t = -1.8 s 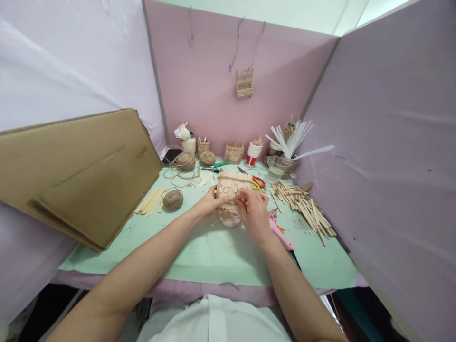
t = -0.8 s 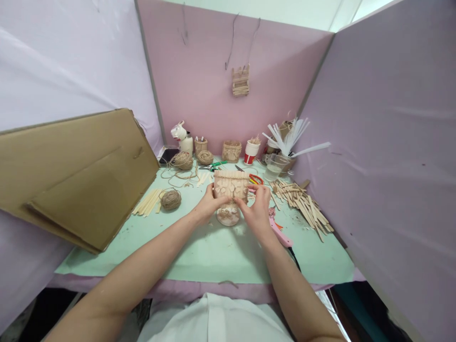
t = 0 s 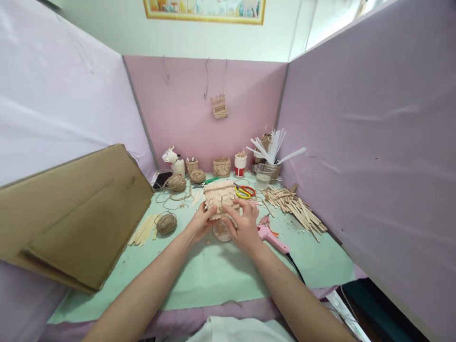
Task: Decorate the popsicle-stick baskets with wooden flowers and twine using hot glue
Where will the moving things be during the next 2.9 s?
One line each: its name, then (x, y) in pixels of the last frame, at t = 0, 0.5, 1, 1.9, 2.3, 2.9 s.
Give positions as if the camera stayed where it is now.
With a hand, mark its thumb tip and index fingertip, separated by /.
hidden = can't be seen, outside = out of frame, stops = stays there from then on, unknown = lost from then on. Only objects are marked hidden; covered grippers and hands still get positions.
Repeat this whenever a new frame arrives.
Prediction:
popsicle-stick basket with twine trim: (220, 198) (221, 197) (222, 197) (210, 192) (208, 191) (188, 186)
left hand: (218, 204)/(216, 199) (215, 203)/(215, 196) (216, 204)/(215, 195) (198, 195)/(211, 193) (200, 196)/(209, 191) (188, 189)/(196, 184)
right hand: (226, 217)/(223, 205) (230, 215)/(228, 204) (225, 219)/(223, 207) (237, 211)/(238, 212) (243, 206)/(238, 203) (250, 186)/(253, 192)

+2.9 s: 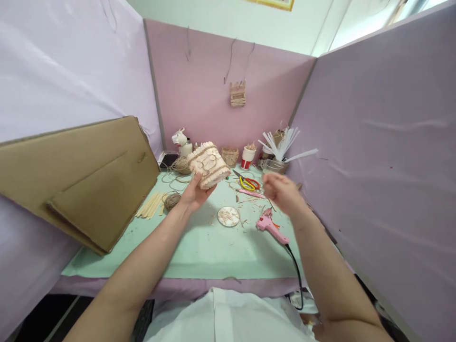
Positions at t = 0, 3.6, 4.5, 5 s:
popsicle-stick basket with twine trim: (209, 165) (217, 185) stops
pink hot glue gun: (271, 227) (271, 227) (280, 225) (279, 227)
left hand: (201, 170)/(208, 167) (302, 269)/(324, 269) (204, 184)/(202, 181) (186, 181)/(186, 175)

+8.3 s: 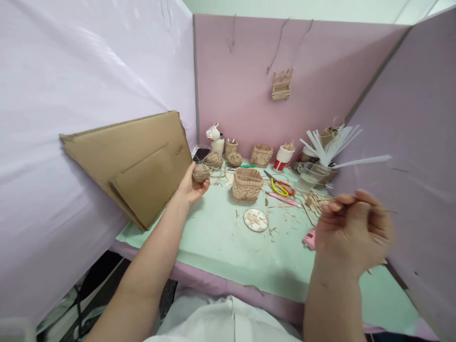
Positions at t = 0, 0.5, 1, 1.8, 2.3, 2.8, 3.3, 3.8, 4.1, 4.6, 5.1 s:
popsicle-stick basket with twine trim: (247, 184) (247, 184) (247, 184) (247, 184) (248, 180) (243, 168) (244, 171) (249, 174) (247, 174) (248, 175) (251, 180)
left hand: (196, 163)/(206, 170) (190, 166)/(194, 169) (203, 182)/(199, 168) (235, 194)/(238, 172) (244, 193)/(240, 173) (246, 180)/(247, 171) (245, 180)/(245, 174) (247, 184)/(247, 174) (249, 183)/(249, 176) (248, 183)/(249, 176) (252, 187)/(250, 179)

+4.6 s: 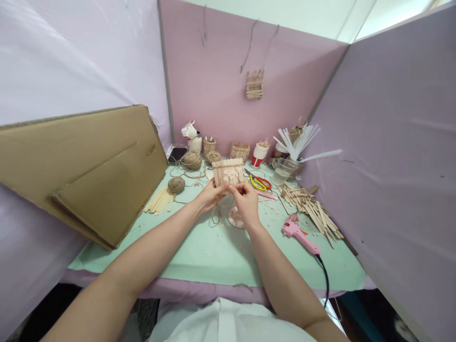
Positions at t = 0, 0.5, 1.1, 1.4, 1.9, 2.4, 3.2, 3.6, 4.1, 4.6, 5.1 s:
popsicle-stick basket with twine trim: (229, 175) (230, 179) (227, 178) (229, 177) (232, 178) (236, 179) (228, 181) (231, 179) (230, 168) (239, 162) (251, 162)
right hand: (230, 186)/(233, 190) (231, 188)/(237, 194) (237, 188)/(233, 184) (235, 190)/(228, 184) (240, 188)/(231, 181) (239, 191)/(228, 181) (230, 199)/(222, 191) (230, 197)/(224, 188) (288, 221)/(289, 212) (294, 233)/(304, 236) (302, 238)/(310, 236)

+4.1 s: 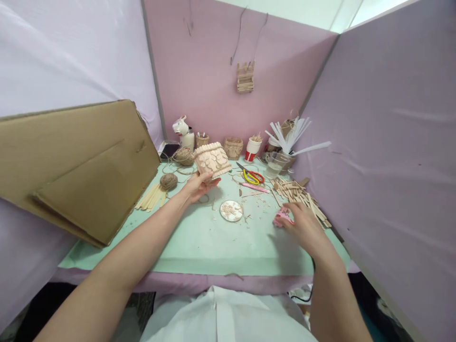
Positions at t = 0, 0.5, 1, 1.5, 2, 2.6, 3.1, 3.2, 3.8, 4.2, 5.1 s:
popsicle-stick basket with twine trim: (212, 161) (214, 159) (215, 157) (216, 159) (216, 159) (226, 171) (231, 178) (232, 178) (234, 180) (233, 176) (224, 167)
pink hot glue gun: (284, 219) (285, 220) (290, 221) (287, 218) (292, 193) (254, 196) (255, 183) (255, 183) (256, 182) (258, 184) (247, 192)
left hand: (214, 173)/(214, 165) (212, 172)/(215, 164) (210, 172)/(215, 162) (213, 175)/(217, 166) (218, 176)/(216, 167) (231, 186)/(222, 177) (237, 194)/(226, 181) (238, 195)/(226, 181) (235, 186)/(233, 183) (231, 184)/(231, 182) (225, 177)/(218, 172)
right hand: (277, 212)/(279, 204) (284, 224)/(293, 226) (292, 228)/(300, 226) (289, 224)/(293, 224) (280, 201)/(280, 204) (251, 205)/(246, 204) (252, 192)/(239, 186) (252, 192)/(239, 185) (251, 192)/(249, 179) (254, 194)/(247, 184) (244, 202)/(239, 199)

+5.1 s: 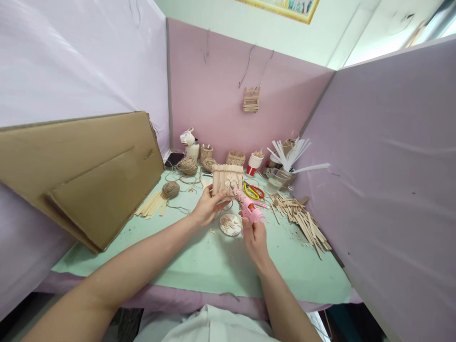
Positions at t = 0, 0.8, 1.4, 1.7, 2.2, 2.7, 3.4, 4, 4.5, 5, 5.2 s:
pink hot glue gun: (249, 207) (249, 208) (249, 208) (259, 210) (290, 237) (293, 246) stops
right hand: (245, 216)/(240, 213) (243, 216)/(239, 213) (244, 215)/(238, 215) (257, 219)/(254, 219) (288, 243)/(297, 247) (228, 196)/(224, 194) (236, 196)/(232, 191) (235, 196)/(231, 191) (238, 198)/(233, 192) stops

